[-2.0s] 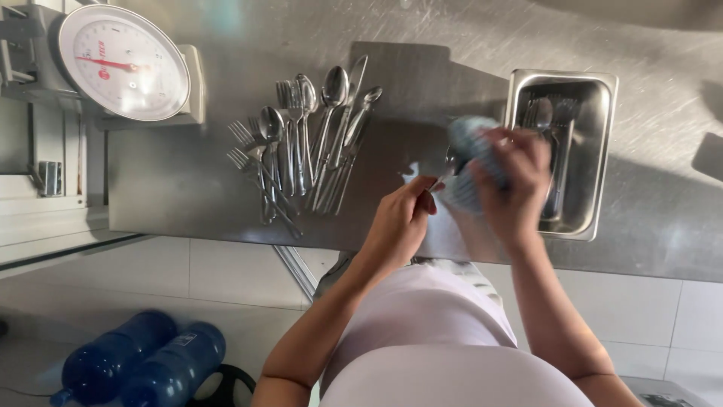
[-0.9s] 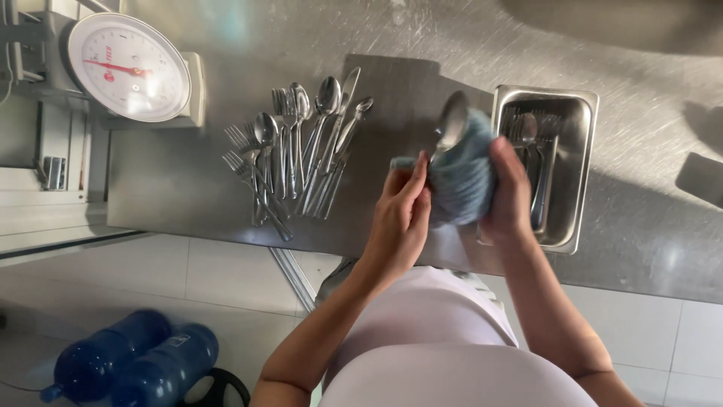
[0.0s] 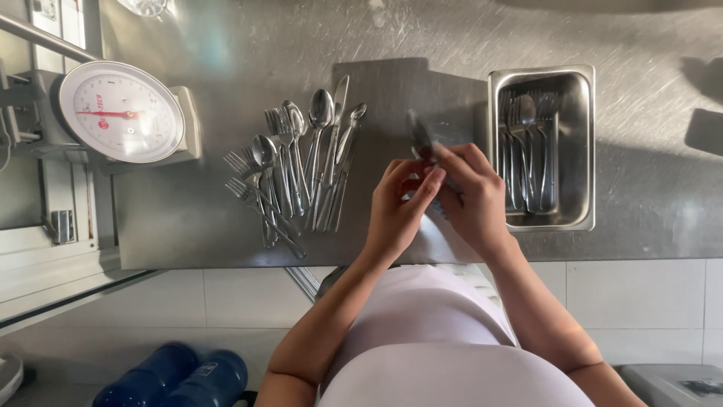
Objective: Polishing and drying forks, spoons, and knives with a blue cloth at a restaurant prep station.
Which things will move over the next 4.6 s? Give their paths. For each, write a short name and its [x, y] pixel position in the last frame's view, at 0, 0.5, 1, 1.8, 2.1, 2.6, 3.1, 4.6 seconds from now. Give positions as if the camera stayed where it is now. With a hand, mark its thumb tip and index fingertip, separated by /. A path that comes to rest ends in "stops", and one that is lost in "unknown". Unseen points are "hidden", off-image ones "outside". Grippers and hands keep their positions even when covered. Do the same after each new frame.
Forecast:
blue cloth: [443, 194] [476, 181] [570, 182] [617, 151] [581, 149] [489, 155] [447, 136] [382, 153]
large steel spoon: [430, 162] [437, 154] [500, 136] [548, 152] [565, 134] stops
large steel spoon: [315, 142] [315, 142] [315, 142] [315, 142] [315, 142] [315, 142] [315, 142] [346, 142]
left hand: [436, 173]/[438, 170] [411, 135]/[435, 146] [503, 138]/[516, 141] [559, 167]/[544, 178] [540, 168]/[537, 160] [455, 179]/[453, 151] [383, 178]/[375, 168] [348, 150]/[343, 152]
right hand: [440, 173]/[433, 142] [464, 195]/[474, 142] [559, 182]/[563, 154] [616, 138]/[618, 116] [579, 140]/[578, 113] [482, 149]/[481, 121] [439, 124]/[446, 100] [388, 122]/[385, 117]

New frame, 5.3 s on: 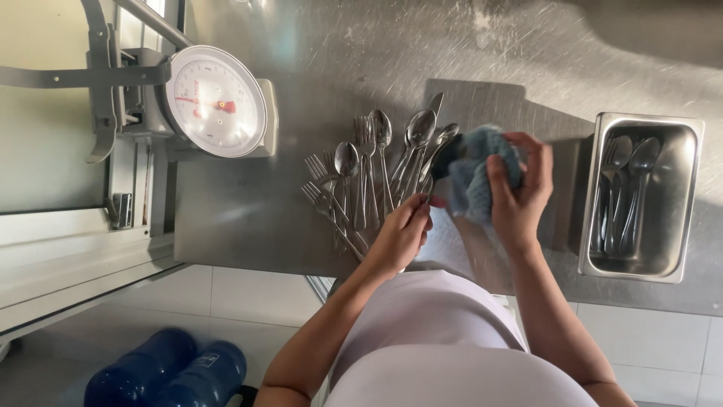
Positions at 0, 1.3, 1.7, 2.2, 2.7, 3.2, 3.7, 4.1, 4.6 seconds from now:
blue cloth: [482, 172] [525, 161] [451, 183] [481, 166] [448, 196] [452, 212] [435, 220] [441, 224] [460, 224]
large steel spoon: [428, 194] [441, 205] [439, 206] [429, 207] [435, 189] [438, 195] [409, 197] [415, 200] [404, 192]
left hand: [427, 207]/[441, 206] [436, 212]/[445, 223] [437, 217]/[444, 209] [417, 217]/[432, 224] [433, 217]/[441, 192] [421, 200]/[428, 195] [419, 187]/[412, 177] [428, 196]/[435, 186] [407, 193]/[430, 198]
right hand: [490, 161]/[503, 140] [526, 154]/[535, 138] [444, 208]/[437, 187] [492, 153]/[497, 134] [439, 194]/[448, 166] [438, 197]/[445, 182] [421, 226]/[427, 202] [418, 228]/[425, 205] [439, 224]/[442, 199]

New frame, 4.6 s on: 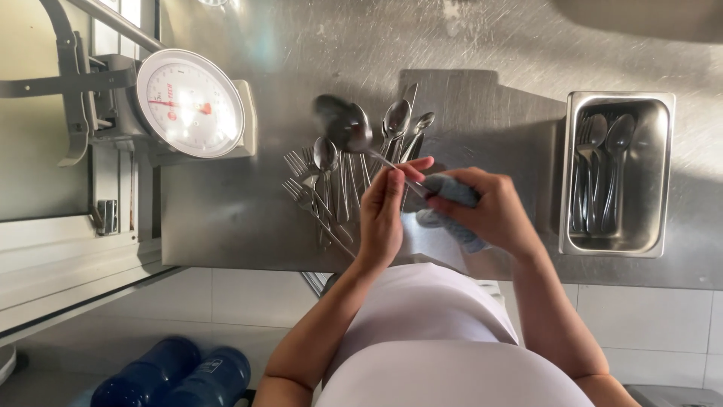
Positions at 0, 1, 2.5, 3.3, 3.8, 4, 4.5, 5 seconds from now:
blue cloth: [454, 203] [659, 178] [474, 210] [443, 170] [384, 169] [391, 156] [389, 209] [427, 179]
large steel spoon: [393, 170] [588, 165] [594, 168] stops
left hand: [398, 174]/[423, 178] [559, 211]/[559, 172] [448, 208]/[443, 207] [376, 205]/[384, 176] [325, 213]/[303, 150] [317, 216]/[308, 145] [345, 190]/[395, 175] [346, 217]/[359, 190]
right hand: [434, 205]/[435, 181] outside/[706, 146] [509, 190]/[496, 180] [588, 125]/[505, 104] [493, 174]/[510, 115] [492, 157]/[508, 120] [453, 210]/[424, 146] [510, 144]/[542, 102]

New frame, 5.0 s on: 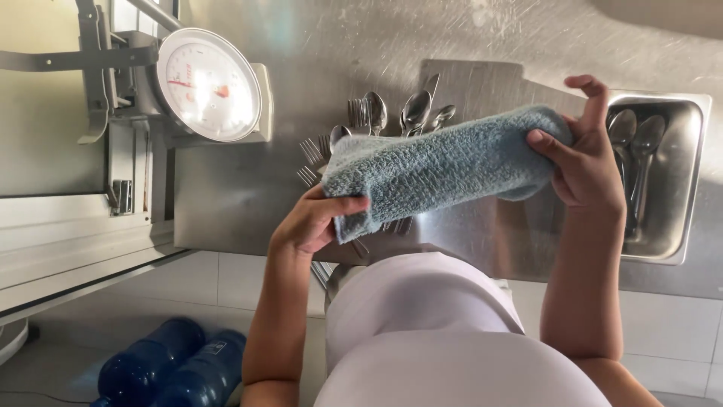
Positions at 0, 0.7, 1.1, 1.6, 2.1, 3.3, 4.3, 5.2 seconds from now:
blue cloth: [443, 167] [405, 162] [418, 130] [445, 124] [457, 197] [534, 159] [467, 163] [442, 166]
left hand: [359, 202]/[373, 176] [325, 149]/[341, 141] [328, 151]/[318, 110] [332, 132]/[323, 127] [389, 146]/[458, 152] [406, 157]/[423, 155] [381, 148]/[401, 127] [398, 160]/[373, 130]
right hand: [530, 135]/[566, 93] [500, 204]/[484, 141] [537, 117]/[521, 102] [539, 110]/[546, 93] [476, 146]/[452, 134] [561, 122]/[537, 127] [512, 139]/[469, 132] [498, 135]/[465, 134]

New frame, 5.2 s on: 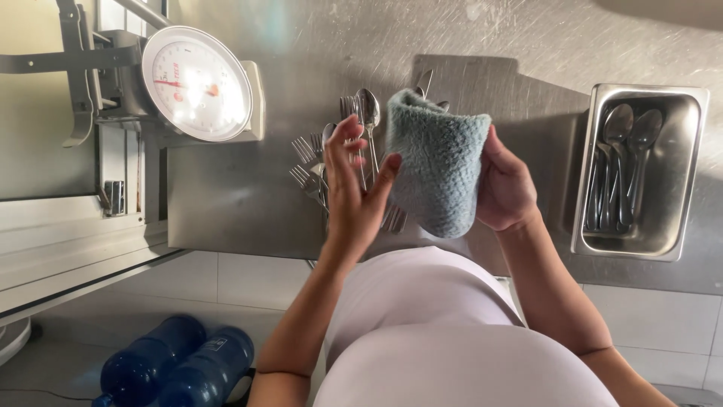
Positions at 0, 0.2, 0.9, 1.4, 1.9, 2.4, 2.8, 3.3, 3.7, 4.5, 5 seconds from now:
blue cloth: [438, 162] [437, 175] [446, 181] [485, 157] [458, 156] [510, 116] [455, 161] [485, 154] [522, 161] [563, 159] [515, 199]
large steel spoon: [400, 132] [400, 132] [400, 132] [403, 134] [403, 138] [439, 159] [450, 194] [484, 199] [540, 208] [583, 222] [537, 231]
left hand: [393, 157]/[367, 127] [457, 195]/[420, 138] [459, 209]/[427, 151] [406, 152]/[393, 144] [405, 157]/[390, 155] [433, 180]/[438, 185] [444, 202]/[450, 205] [467, 212]/[472, 214] [508, 216]/[511, 221] [532, 225]/[538, 226] [501, 227]/[506, 228]
right hand: [494, 130]/[461, 128] [471, 137]/[442, 131] [453, 169]/[425, 168] [483, 146]/[473, 151] [476, 143]/[449, 139] [494, 136]/[507, 118] [471, 172]/[465, 160] [500, 177]/[500, 160] [535, 185]/[541, 166] [581, 178]/[579, 152] [530, 214]/[524, 191]

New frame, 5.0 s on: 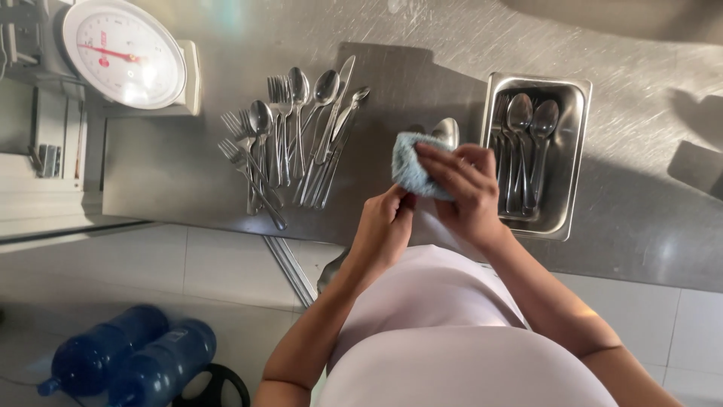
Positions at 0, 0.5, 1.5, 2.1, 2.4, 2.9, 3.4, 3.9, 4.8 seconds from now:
blue cloth: [418, 165] [416, 150] [485, 178] [577, 188] [636, 158] [607, 140] [480, 142] [428, 135] [409, 117]
large steel spoon: [416, 187] [419, 156] [477, 176] [594, 154] [593, 147] [537, 155] [527, 140] stops
long slim teaspoon: [339, 131] [339, 131] [339, 131] [339, 131] [339, 131] [339, 131] [339, 131] [339, 131] [360, 147]
left hand: [413, 197]/[419, 199] [405, 195]/[414, 159] [468, 180]/[474, 166] [567, 164]/[567, 154] [574, 157]/[574, 154] [528, 171]/[520, 164] [446, 170]/[434, 155] [372, 149]/[363, 125] [372, 144]/[365, 150]
right hand: [435, 182]/[423, 155] [423, 161]/[422, 142] [470, 194]/[499, 146] [552, 207]/[571, 184] [624, 171]/[637, 155] [601, 143]/[609, 132] [475, 148]/[482, 133] [419, 142]/[430, 128] [393, 125]/[415, 108]

